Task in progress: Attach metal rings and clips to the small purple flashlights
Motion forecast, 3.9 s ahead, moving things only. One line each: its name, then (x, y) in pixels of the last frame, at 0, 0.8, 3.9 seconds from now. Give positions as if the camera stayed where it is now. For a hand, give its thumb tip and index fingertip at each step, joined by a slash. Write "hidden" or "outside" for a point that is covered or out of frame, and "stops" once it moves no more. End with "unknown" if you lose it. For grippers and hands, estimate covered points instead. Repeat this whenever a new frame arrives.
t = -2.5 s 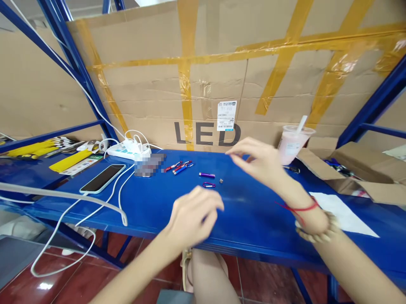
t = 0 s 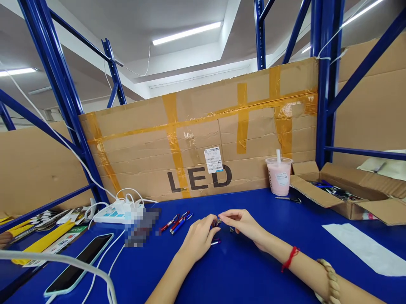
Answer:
small purple flashlight: (216, 222) (216, 223) (223, 212)
left hand: (217, 228)/(217, 225) (218, 228)/(218, 226) (224, 220)/(218, 208)
right hand: (220, 217)/(217, 218) (218, 220)/(215, 217) (227, 208)/(227, 204)

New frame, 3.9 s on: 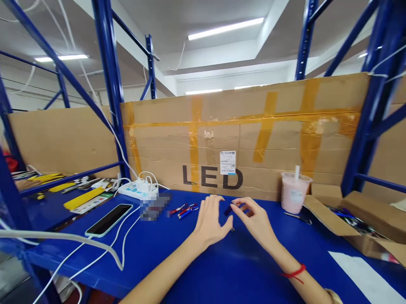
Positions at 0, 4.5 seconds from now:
small purple flashlight: (228, 210) (211, 212)
left hand: (229, 217)/(224, 206) (217, 215)/(214, 214)

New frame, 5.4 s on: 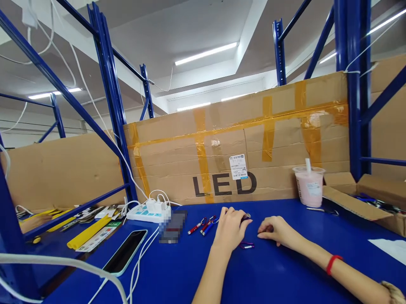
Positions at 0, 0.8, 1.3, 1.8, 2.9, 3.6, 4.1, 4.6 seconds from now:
small purple flashlight: (246, 218) (256, 221) (255, 220) (224, 219) (234, 221) (250, 229) (261, 231) (265, 236)
small metal ring cap: (259, 231) (259, 224) hidden hidden hidden (259, 230) (268, 232) (274, 238)
left hand: (250, 219)/(246, 220) (258, 223)/(258, 224) (260, 224)/(257, 223) (230, 215)/(221, 221) (242, 223)/(238, 221) (257, 232)/(255, 231) (266, 234)/(264, 236) (268, 239)/(267, 241)
right hand: (258, 235)/(258, 235) (260, 226)/(260, 227) (260, 228)/(258, 228) (259, 233)/(257, 235) (260, 218)/(258, 219) (260, 227)/(257, 227) (268, 232)/(265, 231) (276, 240)/(275, 244)

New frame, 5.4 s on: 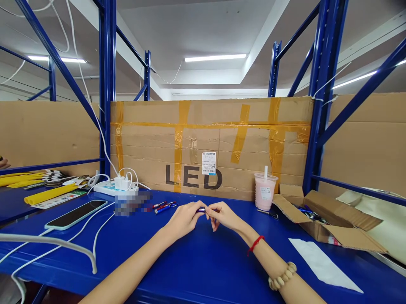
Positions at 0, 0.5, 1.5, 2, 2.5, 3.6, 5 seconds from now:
small purple flashlight: (201, 209) (200, 206) (203, 224) (205, 222) (203, 218) (198, 208) (199, 208)
left hand: (202, 212)/(206, 212) (200, 209)/(203, 206) (205, 223)/(206, 223) (207, 224)/(206, 225) (204, 220)/(205, 222) (198, 210)/(201, 207) (199, 210)/(202, 207)
right hand: (205, 211)/(208, 219) (203, 210)/(206, 209) (206, 228)/(209, 224) (209, 222)/(212, 223) (203, 217)/(211, 227) (208, 211)/(211, 213) (206, 209)/(207, 202)

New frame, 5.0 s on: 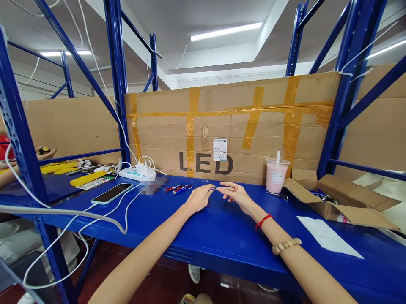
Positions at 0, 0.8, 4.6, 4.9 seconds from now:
right hand: (219, 190)/(219, 184) (218, 190)/(217, 186) (214, 174)/(214, 175) (208, 190)/(208, 188)

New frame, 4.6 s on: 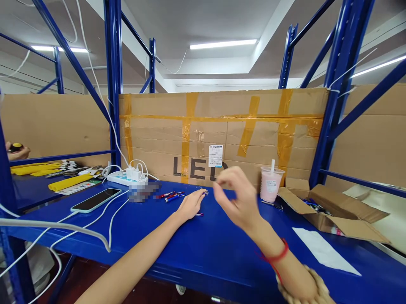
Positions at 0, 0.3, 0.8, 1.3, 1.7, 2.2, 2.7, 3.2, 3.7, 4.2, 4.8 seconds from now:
right hand: (210, 184)/(211, 184) (203, 199)/(203, 197) (208, 196)/(204, 190) (210, 200)/(209, 198) (210, 200)/(210, 199) (211, 198)/(209, 195) (209, 207)/(207, 208) (208, 214)/(208, 214) (212, 213)/(206, 213) stops

